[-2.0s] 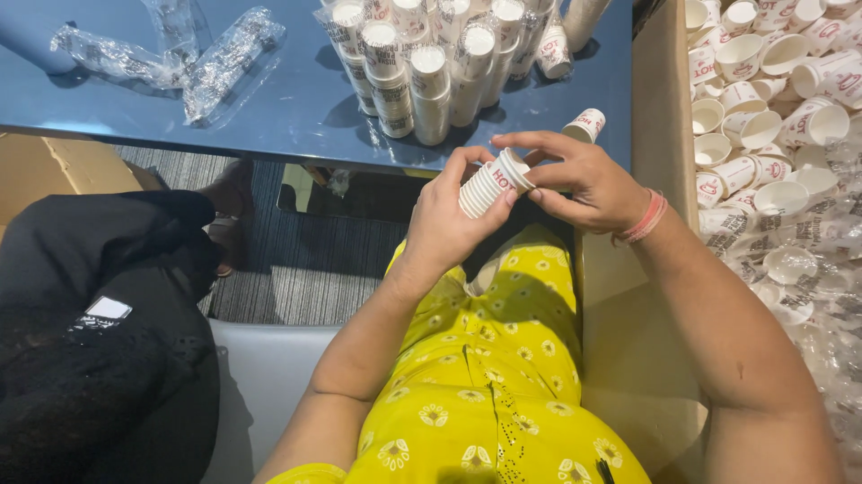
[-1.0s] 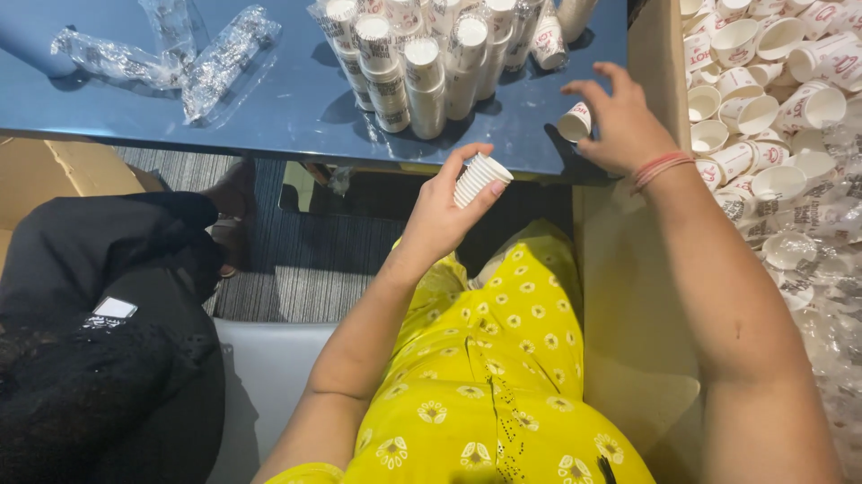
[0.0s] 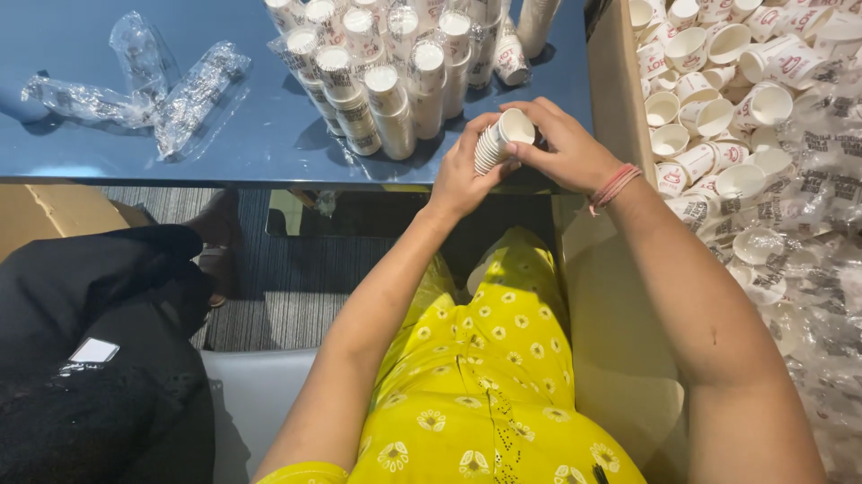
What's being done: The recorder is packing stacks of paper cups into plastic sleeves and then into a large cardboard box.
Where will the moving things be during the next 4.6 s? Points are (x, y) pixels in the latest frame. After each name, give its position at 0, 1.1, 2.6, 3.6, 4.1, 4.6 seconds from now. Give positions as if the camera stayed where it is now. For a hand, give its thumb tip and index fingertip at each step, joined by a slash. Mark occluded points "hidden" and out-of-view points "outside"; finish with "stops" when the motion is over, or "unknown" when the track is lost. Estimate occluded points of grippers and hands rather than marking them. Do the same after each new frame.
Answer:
stack of white paper cups: (502, 141) (507, 139) (541, 117) (528, 99) (535, 95) (534, 92)
white paper cup with red print: hidden hidden (735, 78) (563, 51) (566, 57) (573, 54)
left hand: (516, 162)/(493, 113) (475, 155)/(503, 161) (541, 145)/(536, 94) (531, 129)/(522, 79) (530, 127)/(528, 75) (536, 124)/(530, 75)
right hand: (513, 143)/(506, 111) (504, 156)/(509, 119) (703, 105)/(724, 84) (539, 75)/(533, 37) (556, 81)/(559, 21) (568, 71)/(575, 35)

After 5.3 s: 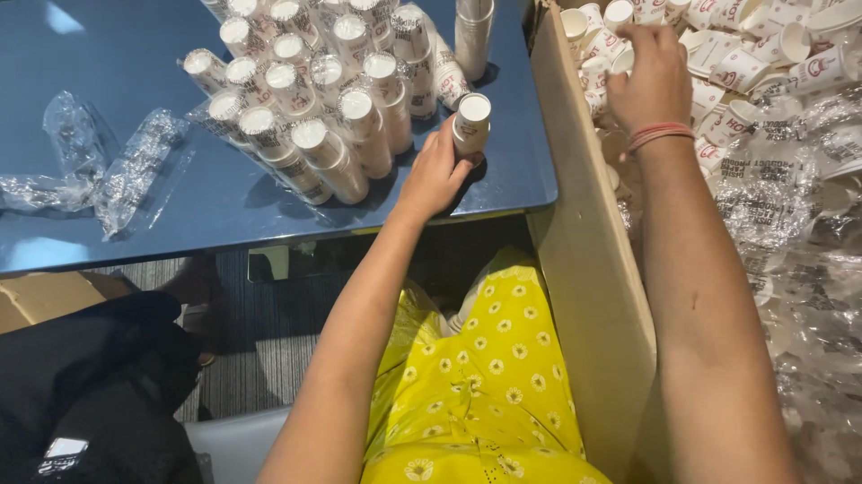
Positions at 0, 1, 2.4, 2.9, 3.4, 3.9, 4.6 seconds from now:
white paper cup with red print: (622, 63) (500, 78) hidden hidden hidden hidden hidden
white paper cup with red print: hidden hidden (527, 132) (526, 80) (454, 90) hidden hidden
right hand: (619, 74)/(623, 32) (492, 106)/(513, 61) (516, 156)/(536, 100) (535, 100)/(531, 69) (472, 133)/(442, 88) (625, 118)/(627, 90) (495, 104)/(482, 67)

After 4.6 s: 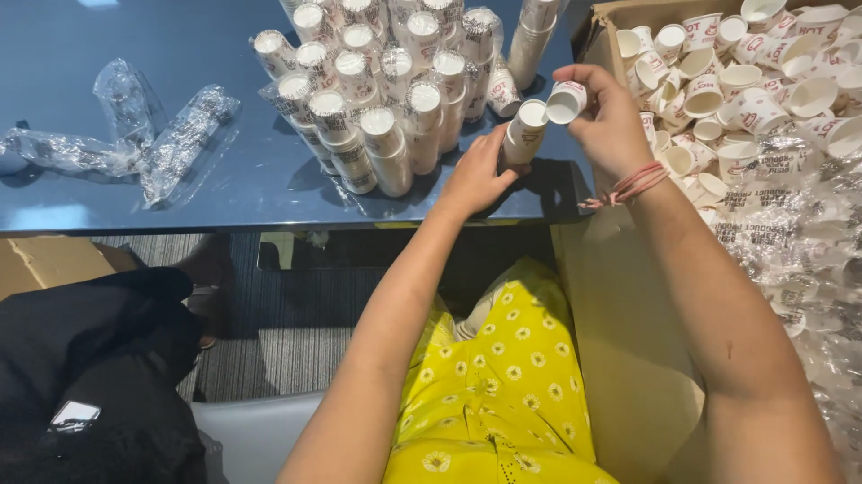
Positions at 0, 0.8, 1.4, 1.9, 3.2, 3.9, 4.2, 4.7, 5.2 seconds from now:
stack of white paper cups: (524, 134) (530, 125) (508, 146) (519, 161) (526, 161) stops
white paper cup with red print: (567, 101) (547, 94) hidden hidden hidden hidden hidden hidden hidden
clear printed plastic sleeve: hidden hidden hidden hidden (515, 185) (520, 172) (472, 169) (418, 160) (504, 125)
left hand: (526, 173)/(515, 121) (527, 172)/(515, 123) (521, 170)/(505, 110) (527, 182)/(521, 131) (439, 254)/(500, 193) (475, 210)/(450, 226) (470, 206)/(447, 224) (483, 230)/(474, 231) (474, 201)/(497, 200)
right hand: (561, 121)/(555, 85) (533, 122)/(532, 92) (530, 188)/(520, 161) (732, 226)/(762, 169) (605, 217)/(589, 160) (502, 244)/(536, 156) (471, 273)/(488, 225) (531, 209)/(530, 202) (563, 162)/(598, 120)

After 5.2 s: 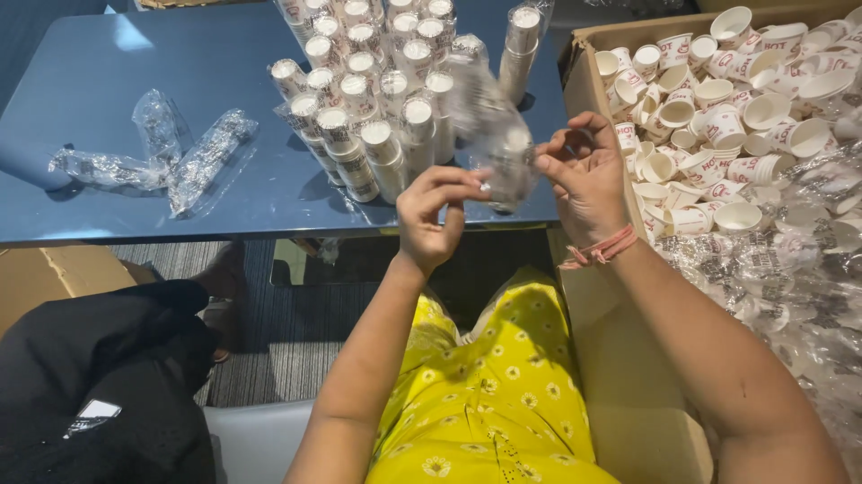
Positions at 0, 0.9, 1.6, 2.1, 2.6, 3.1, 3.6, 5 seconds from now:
stack of white paper cups: (509, 164) (509, 164) (488, 158) (488, 143) (491, 173) (513, 189) (516, 230) (439, 267)
clear printed plastic sleeve: (488, 128) (544, 105) (479, 112) (478, 117) (492, 147) (521, 179) (523, 233) (451, 269)
left hand: (461, 195)/(482, 193) (481, 138)/(485, 139) (500, 159)/(482, 136) (494, 163)/(510, 146) (493, 180)/(530, 185) (494, 190)/(524, 186) (530, 237)/(482, 152) (472, 240)/(454, 172)
right hand: (543, 161)/(572, 124) (527, 155)/(527, 146) (506, 198)/(505, 147) (503, 168)/(521, 130) (520, 206)/(529, 183) (534, 186)/(551, 175) (532, 173)/(552, 171) (486, 241)/(470, 229)

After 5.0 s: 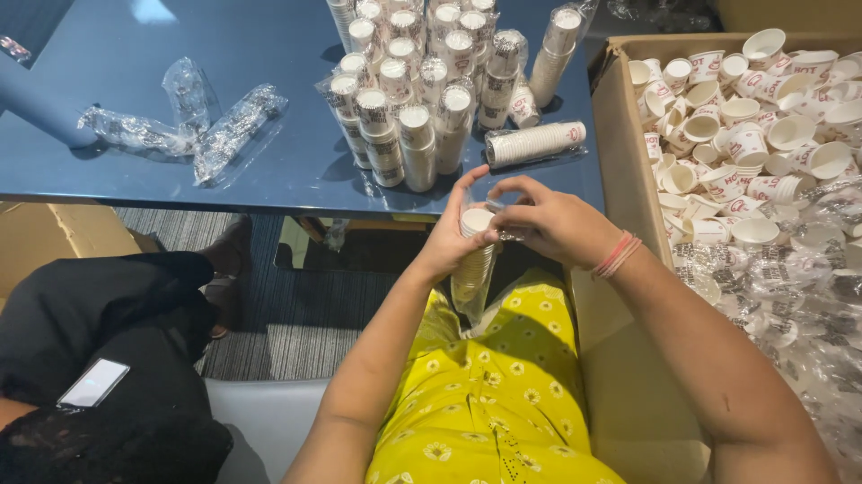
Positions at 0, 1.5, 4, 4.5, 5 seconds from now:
stack of white paper cups: (473, 258) (469, 292) (338, 162) (330, 162) (330, 159)
clear printed plastic sleeve: (473, 265) (468, 292) (329, 153) stops
left hand: (499, 237)/(484, 169) (487, 294)/(489, 224) (373, 188)/(316, 176) (367, 188)/(305, 174) (365, 187)/(305, 172)
right hand: (511, 240)/(496, 226) (482, 268)/(486, 256) (811, 420)/(797, 407) (714, 443)/(705, 435) outside

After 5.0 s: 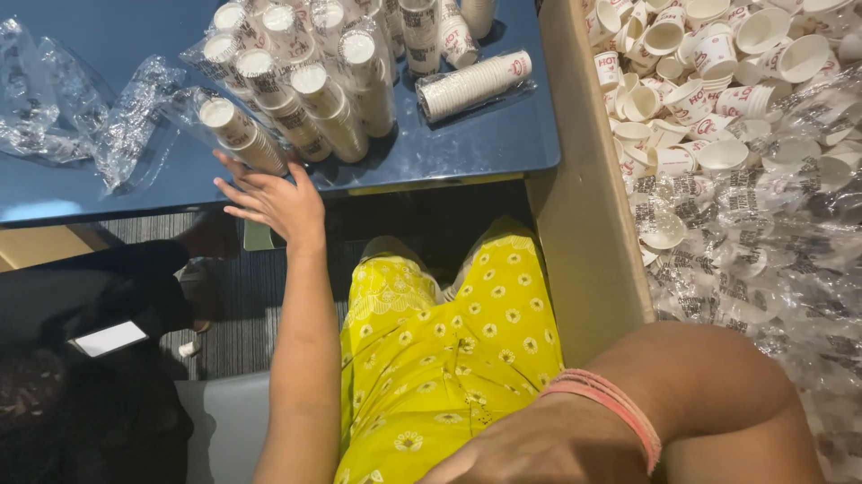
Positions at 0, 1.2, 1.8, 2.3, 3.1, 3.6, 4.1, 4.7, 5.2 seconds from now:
stack of white paper cups: (242, 138) (294, 101) stops
clear printed plastic sleeve: (232, 130) (290, 98) stops
heap of clear plastic sleeves: (761, 235) outside outside outside stops
left hand: (295, 164)/(218, 157) (752, 219)/(790, 187) (841, 105)/(838, 60) (792, 150)/(836, 115) outside (847, 259)/outside (861, 262)/outside outside outside
right hand: outside (785, 261)/(819, 216) (847, 263)/outside (790, 255)/(794, 231) outside outside outside outside outside

